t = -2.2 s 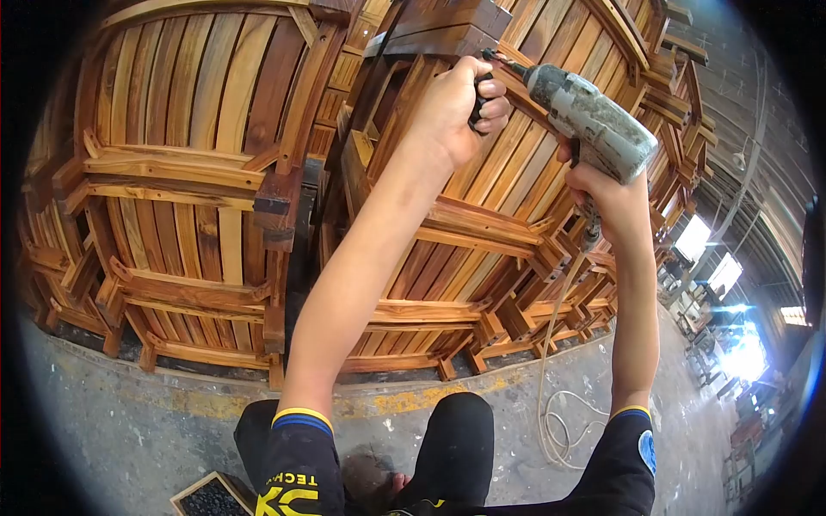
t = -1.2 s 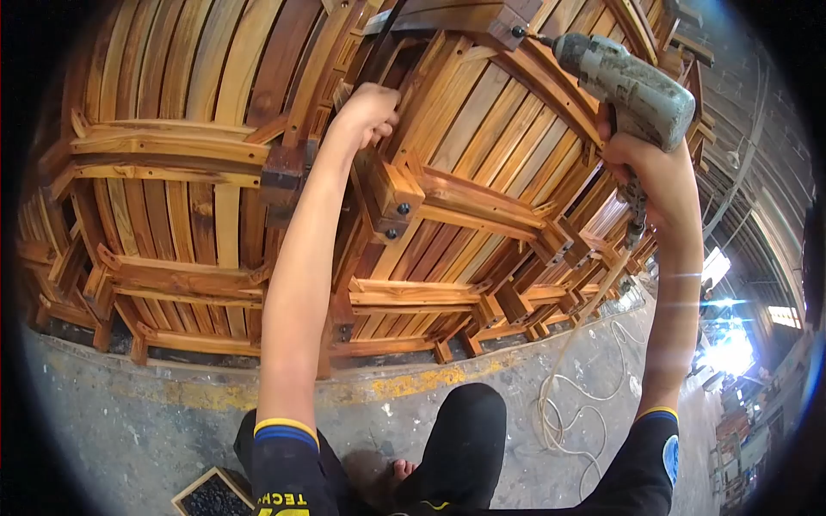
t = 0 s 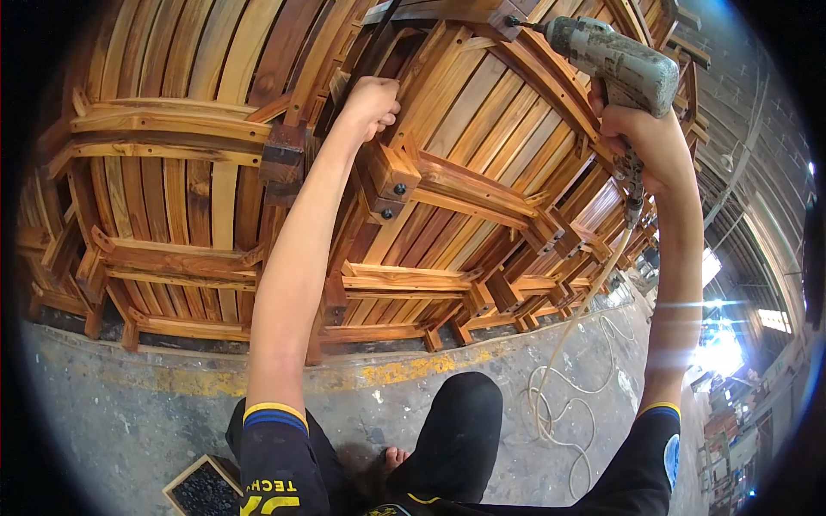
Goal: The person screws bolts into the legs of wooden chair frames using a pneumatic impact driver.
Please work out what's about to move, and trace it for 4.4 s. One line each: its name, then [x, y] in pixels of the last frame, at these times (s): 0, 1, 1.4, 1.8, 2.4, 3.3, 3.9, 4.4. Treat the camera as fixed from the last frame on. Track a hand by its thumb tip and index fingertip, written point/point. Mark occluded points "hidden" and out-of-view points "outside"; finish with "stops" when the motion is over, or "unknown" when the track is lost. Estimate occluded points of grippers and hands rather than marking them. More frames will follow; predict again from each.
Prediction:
grey pneumatic impact driver: [616, 64] [612, 60] [615, 96] [523, 307] [497, 292] [497, 295] [489, 294] [475, 350]
handful of black plastic foot caps: hidden hidden hidden [420, 320] [375, 376] [358, 394] [380, 372] [436, 298]
long white air hose: [555, 406] [562, 413] [567, 410] [597, 366] [597, 369] [597, 377] [591, 374] [559, 368]
left hand: [394, 85]/[399, 94] [392, 90]/[398, 93] [394, 90]/[398, 82] [422, 295]/[430, 285] [378, 362]/[387, 357] [364, 378]/[370, 377] [382, 354]/[389, 354] [448, 269]/[453, 276]
right hand: [602, 117]/[596, 97] [603, 107]/[598, 93] [597, 138]/[595, 114] [501, 312]/[520, 294] [485, 310]/[500, 299] [489, 313]/[499, 300] [482, 322]/[491, 295] [460, 371]/[461, 357]

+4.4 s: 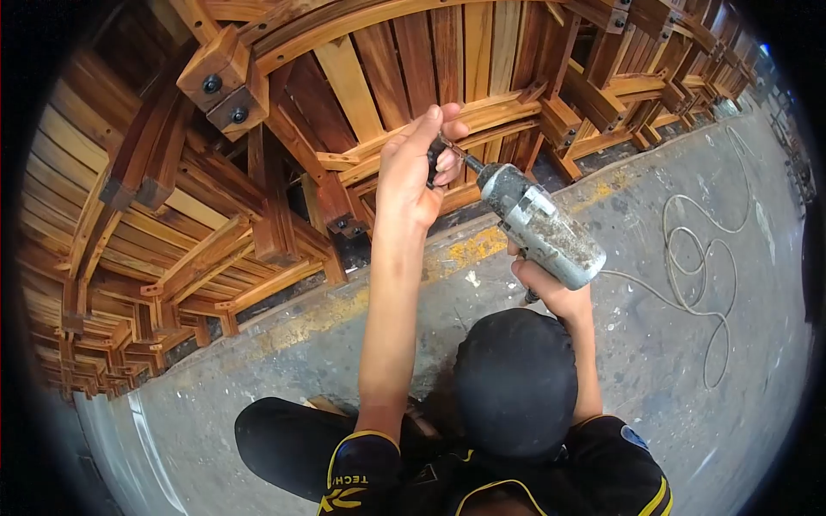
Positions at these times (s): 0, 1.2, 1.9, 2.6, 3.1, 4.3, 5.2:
grey pneumatic impact driver: [539, 227] [570, 228] [521, 268] [481, 298] [496, 290] [474, 295] [416, 289]
handful of black plastic foot caps: [435, 160] [428, 224] hidden hidden [381, 366] [405, 381] [342, 301]
long white air hose: [690, 258] [623, 314] [629, 277] [632, 241] [712, 254] [715, 265] [730, 277]
left hand: [432, 108]/[454, 112] [452, 207]/[459, 218] [360, 493]/[366, 486] [404, 400]/[414, 392] [383, 352]/[395, 338] [411, 366]/[420, 363] [334, 261]/[342, 266]
right hand: [519, 267]/[516, 245] [451, 301]/[448, 283] [436, 453]/[423, 441] [527, 362]/[522, 338] [597, 357]/[609, 337] [503, 324]/[506, 302] [438, 312]/[426, 285]

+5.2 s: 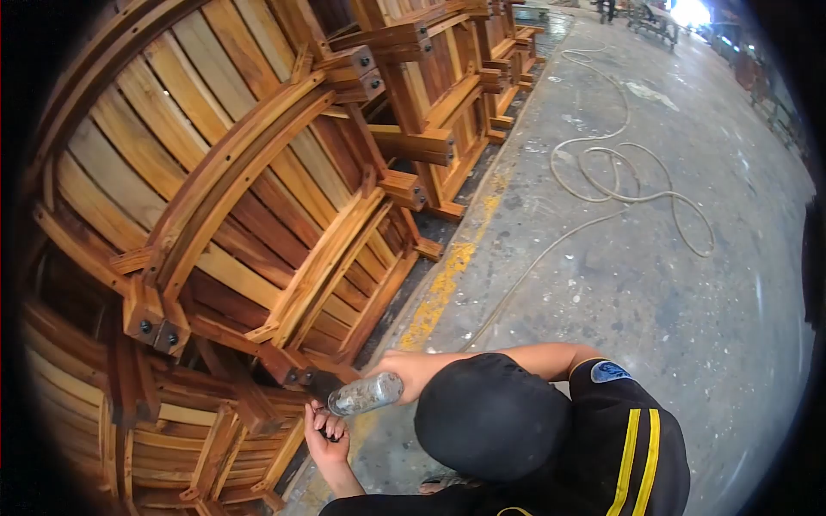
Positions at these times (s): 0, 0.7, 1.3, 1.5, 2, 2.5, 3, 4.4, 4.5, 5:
grey pneumatic impact driver: [365, 393] [367, 405] [370, 403] [372, 403] [377, 398] [385, 393] [409, 373] [402, 408] stops
handful of black plastic foot caps: [329, 432] hidden hidden hidden hidden [336, 438] hidden hidden hidden [363, 433]
long white air hose: [612, 178] [532, 240] [517, 251] [515, 251] [517, 251] [519, 265] [508, 279] [585, 189] stops
left hand: [305, 406]/[312, 407] [295, 403]/[310, 406] [297, 399]/[310, 396] [296, 398]/[310, 395] [297, 397]/[314, 394] [323, 422]/[330, 414] [352, 441]/[361, 441] [353, 436]/[359, 444] [351, 436]/[360, 442] [344, 421]/[352, 422]
right hand: [394, 400]/[370, 386] [388, 413]/[361, 397] [387, 415]/[365, 400] [387, 414]/[368, 399] [390, 410]/[371, 397] [399, 408]/[380, 396] [421, 398]/[411, 393] [422, 416]/[406, 401] stops

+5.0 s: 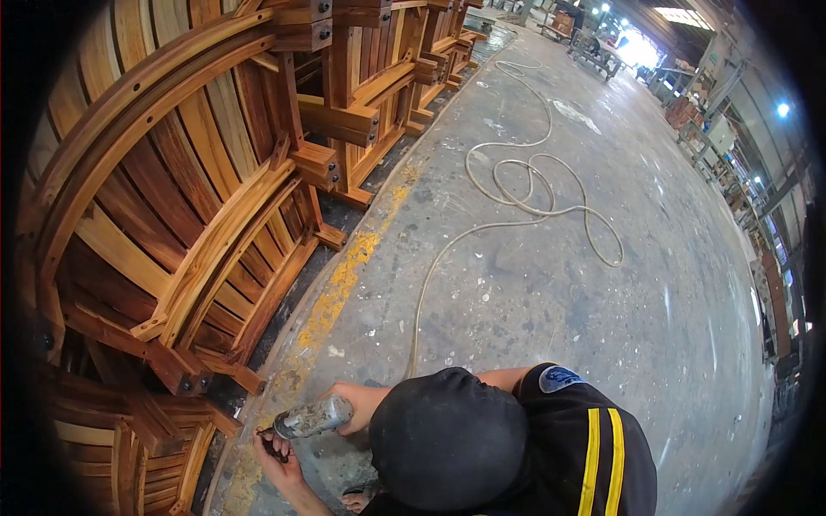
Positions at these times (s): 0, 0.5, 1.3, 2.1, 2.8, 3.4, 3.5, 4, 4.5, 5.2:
grey pneumatic impact driver: [314, 417] [315, 417] [310, 403] [322, 373] [319, 385] [318, 386] stops
handful of black plastic foot caps: [274, 448] [272, 449] [265, 447] [297, 451] [298, 459] [303, 456] [302, 455] [304, 458] [297, 457] [287, 455]
long white air hose: [524, 188] [528, 189] [530, 188] stops
left hand: [250, 435]/[259, 436] [243, 432]/[256, 435] [234, 424]/[244, 418] [282, 428]/[291, 425] [285, 438]/[289, 428] [292, 435]/[294, 426] [288, 435]/[292, 427] [290, 435]/[294, 432] [274, 439]/[285, 440] [270, 441]/[276, 430]
right hand: [339, 430]/[316, 408] [341, 433]/[318, 404] [333, 423]/[316, 403] [343, 405]/[316, 387] [344, 414]/[316, 399] [345, 417]/[319, 401] [343, 424]/[317, 398] [345, 415]/[319, 402] unknown

